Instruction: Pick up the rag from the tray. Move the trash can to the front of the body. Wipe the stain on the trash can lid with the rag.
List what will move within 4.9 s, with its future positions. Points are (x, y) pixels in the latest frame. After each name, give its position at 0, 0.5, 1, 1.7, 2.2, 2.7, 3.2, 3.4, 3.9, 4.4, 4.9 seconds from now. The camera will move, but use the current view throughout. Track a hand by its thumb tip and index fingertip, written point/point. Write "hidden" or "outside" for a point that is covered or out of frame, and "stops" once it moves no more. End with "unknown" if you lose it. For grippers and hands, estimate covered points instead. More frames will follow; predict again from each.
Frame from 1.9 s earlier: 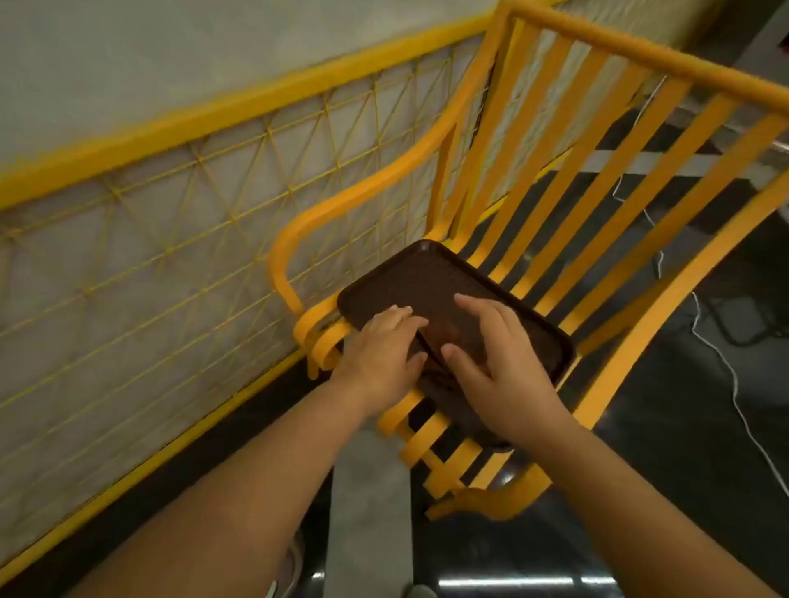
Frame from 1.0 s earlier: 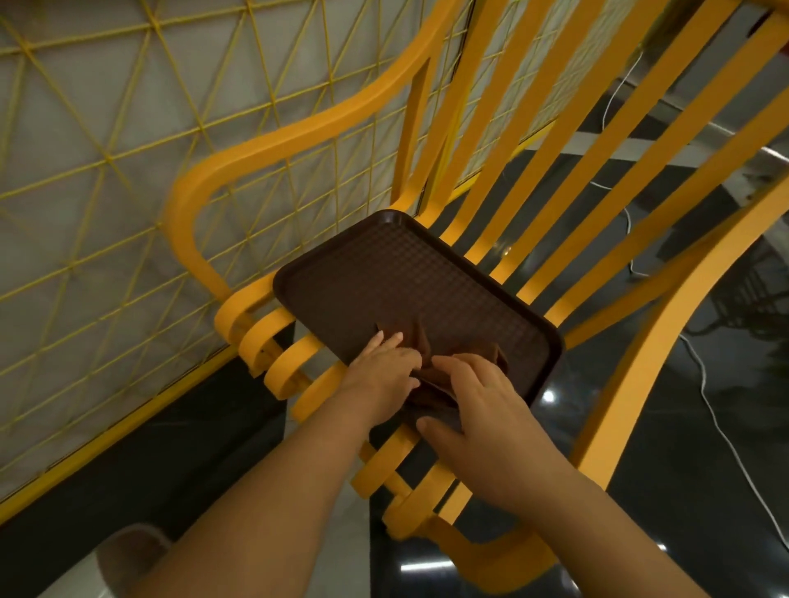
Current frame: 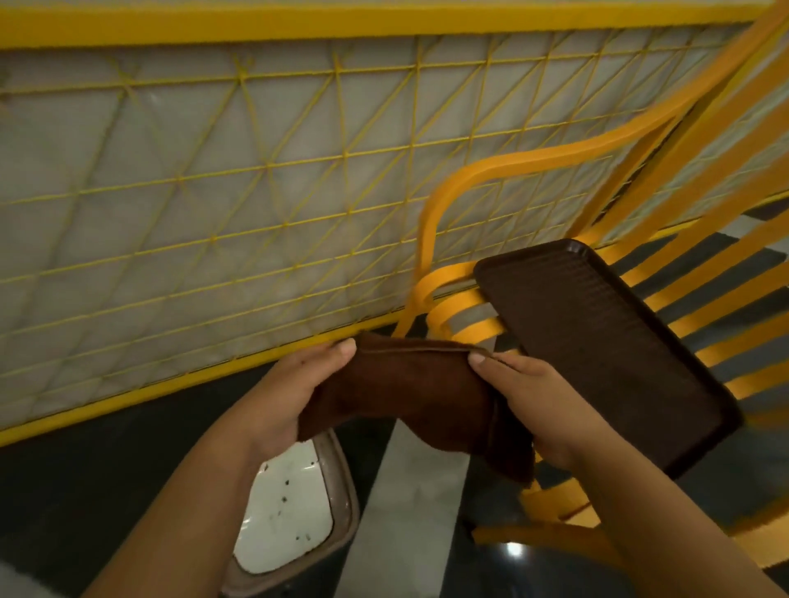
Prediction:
dark brown rag: (419, 395) (304, 495) outside outside (403, 524) (389, 536) (355, 548) (329, 552) (307, 547) (298, 548) (297, 561)
small beige trash can with stained white swing lid: (284, 508) (284, 508) (284, 508) (284, 508) (284, 508) (264, 516) (244, 537) (241, 537) (238, 539) (241, 534) (242, 532)
left hand: (350, 341)/(376, 352) (277, 488)/(278, 449) outside/(224, 570) (229, 591)/(228, 573) (292, 578)/(288, 575) (276, 585)/(276, 573) outside/(210, 592) outside/(212, 593) outside/(217, 596) outside/(216, 589) (229, 596)/(217, 587)
right hand: (471, 355)/(452, 366) (328, 458)/(328, 446) (295, 590)/(280, 525) (302, 594)/(311, 559) (411, 508)/(426, 490) (393, 517)/(405, 501) (355, 533)/(361, 508) (336, 531)/(333, 514) (305, 534)/(302, 503) (293, 561)/(286, 531) (297, 566)/(287, 543)

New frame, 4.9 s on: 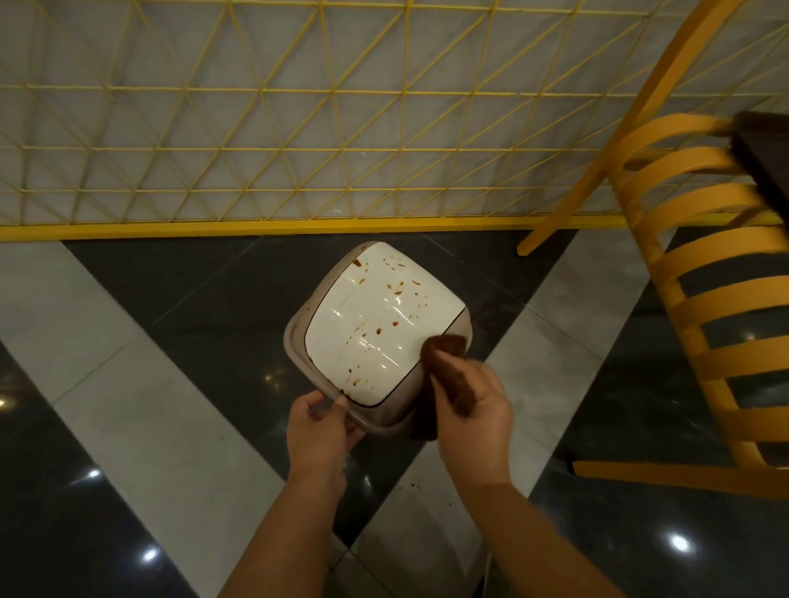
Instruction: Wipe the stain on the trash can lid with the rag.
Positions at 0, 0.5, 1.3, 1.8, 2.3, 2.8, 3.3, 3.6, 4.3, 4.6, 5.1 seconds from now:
dark brown rag: (435, 376) (470, 378) (431, 431) (440, 408) (398, 432) (388, 432) (433, 390) (396, 417) (430, 378) (391, 402) (439, 366)
small beige trash can with stained white swing lid: (376, 333) (385, 333) (392, 331) (390, 337) (387, 331) (390, 331) (385, 326) (369, 323) (362, 322) stops
left hand: (346, 395)/(334, 385) (347, 392)/(333, 382) (342, 384)/(329, 374) (376, 415)/(366, 406) (373, 414)/(366, 406) (368, 409)/(363, 400) (359, 399)/(351, 395) (322, 394)/(317, 389) (347, 402)/(327, 388) stops
right hand: (432, 383)/(431, 351) (478, 352)/(478, 324) (434, 416)/(426, 389) (458, 371)/(449, 365) (408, 412)/(428, 401) (394, 415)/(410, 404) (447, 356)/(441, 361) (415, 395)/(407, 403) (450, 346)/(442, 355) (404, 380)/(405, 380) (450, 334)/(445, 343)

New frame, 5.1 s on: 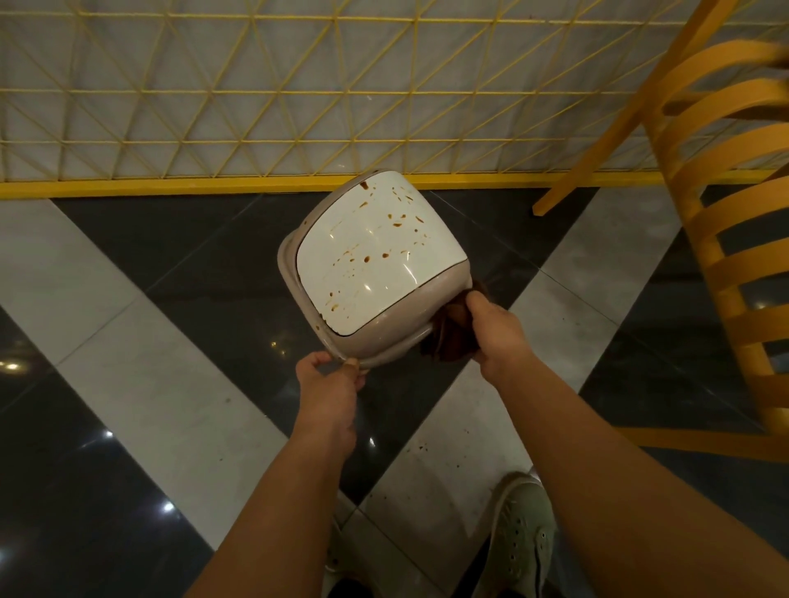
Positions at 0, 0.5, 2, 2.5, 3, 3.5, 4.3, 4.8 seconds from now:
dark brown rag: (452, 328) (401, 407) (459, 387) (441, 431) (417, 408) (411, 410) (445, 406) (384, 415)
small beige trash can with stained white swing lid: (375, 266) (376, 288) (406, 308) (409, 310) (404, 299) (405, 301) (408, 318) (405, 311)
left hand: (357, 360)/(334, 347) (378, 369)/(371, 358) (343, 346)/(297, 314) (381, 372)/(332, 329) (384, 388)/(357, 360) (381, 384)/(358, 357) (350, 331)/(314, 277) (375, 375)/(361, 302)
right hand: (464, 295)/(459, 304) (420, 396)/(416, 390) (475, 360)/(482, 361) (458, 402)/(458, 396) (434, 382)/(443, 379) (436, 379)/(447, 377) (471, 382)/(476, 379) (406, 393)/(416, 390)

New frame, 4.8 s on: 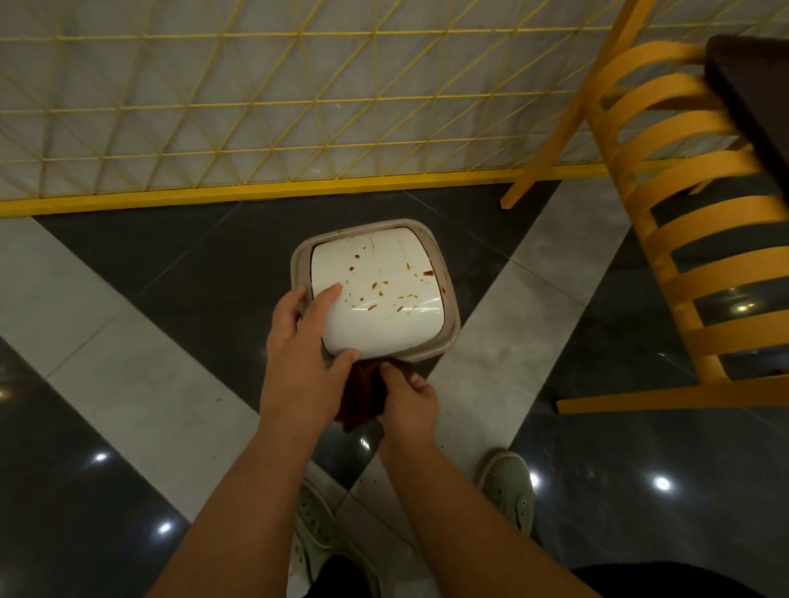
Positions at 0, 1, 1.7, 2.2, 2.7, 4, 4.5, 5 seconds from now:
dark brown rag: (364, 393) (453, 337) (410, 406) (419, 381) (416, 386) (424, 357) (429, 349) (414, 401)
small beige trash can with stained white swing lid: (375, 293) (372, 286) (372, 303) (365, 298) (364, 296) (355, 290) stops
left hand: (351, 353)/(334, 287) (342, 355)/(334, 278) (399, 348)/(339, 258) (419, 349)/(426, 289) (413, 346)/(418, 277) (413, 342)/(409, 267) stops
right hand: (382, 371)/(392, 369) (460, 306)/(462, 305) (429, 375)/(434, 369) (431, 370)/(434, 342) (424, 360)/(416, 334) (433, 315)/(428, 300) (440, 302)/(430, 294) (433, 357)/(421, 352)

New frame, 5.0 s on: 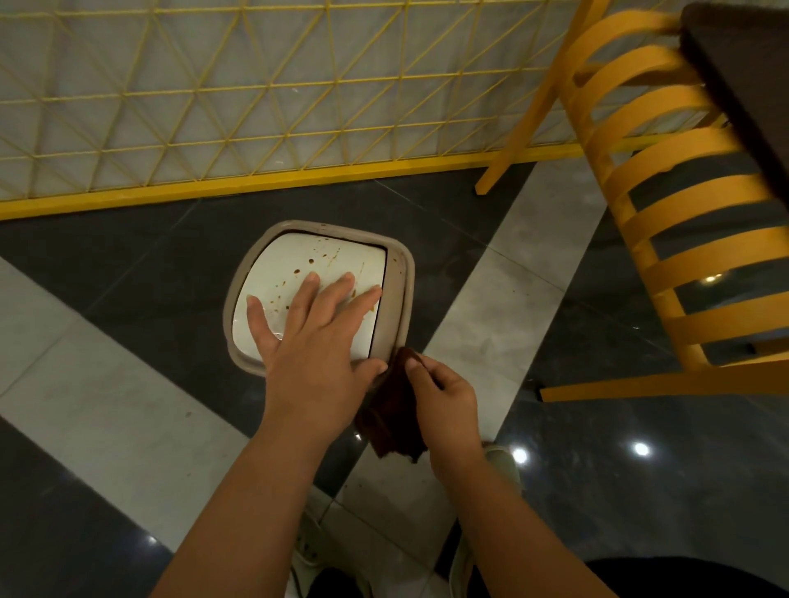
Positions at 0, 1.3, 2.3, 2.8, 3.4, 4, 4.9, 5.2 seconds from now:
dark brown rag: (392, 411) (392, 382) (408, 346) (346, 430) (344, 446) (350, 435) (327, 461) (414, 370)
left hand: (386, 350)/(378, 273) (370, 335)/(379, 274) (368, 338)/(381, 278) (359, 351)/(373, 306) (360, 347)/(373, 297) (359, 346)/(376, 298) (356, 347)/(374, 301) (336, 357)/(361, 308)
right hand: (410, 362)/(397, 358) (409, 342)/(412, 332) (406, 305)/(412, 302) (375, 387)/(379, 380) (361, 394)/(364, 388) (372, 382)/(378, 379) (341, 408)/(345, 403) (437, 335)/(443, 325)

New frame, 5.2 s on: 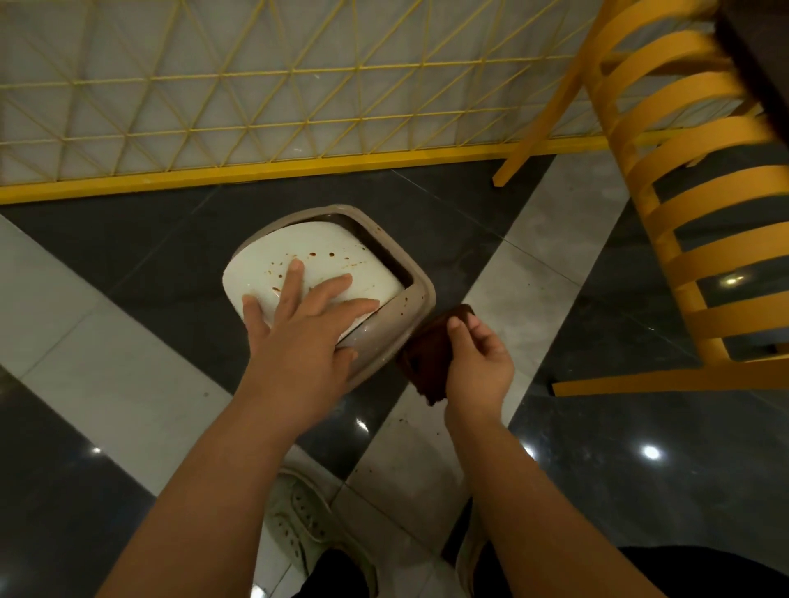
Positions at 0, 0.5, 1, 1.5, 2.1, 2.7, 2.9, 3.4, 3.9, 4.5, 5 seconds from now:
dark brown rag: (429, 355) (413, 338) (410, 337) (404, 363) (425, 385) (419, 369) (370, 440) (380, 362) (364, 390) (369, 416) (402, 364)
small beige trash can with stained white swing lid: (325, 290) (331, 286) (329, 281) (329, 286) (327, 291) (315, 295) (301, 310) (303, 306) (306, 305) (315, 309) (320, 309)
left hand: (354, 338)/(380, 291) (358, 342)/(381, 297) (360, 338)/(379, 291) (358, 339)/(379, 295) (337, 331)/(335, 233) (288, 347)/(232, 259) (283, 345)/(220, 259) (299, 366)/(227, 274) (297, 367)/(231, 273) (290, 372)/(222, 259) (284, 366)/(230, 267)
right hand: (453, 322)/(459, 312) (436, 288)/(432, 276) (430, 286)/(429, 275) (420, 323)/(416, 310) (450, 345)/(447, 337) (415, 320)/(417, 314) (374, 394)/(372, 386) (388, 314)/(389, 301) (371, 341)/(375, 332) (383, 373)/(386, 364) (420, 327)/(425, 312)

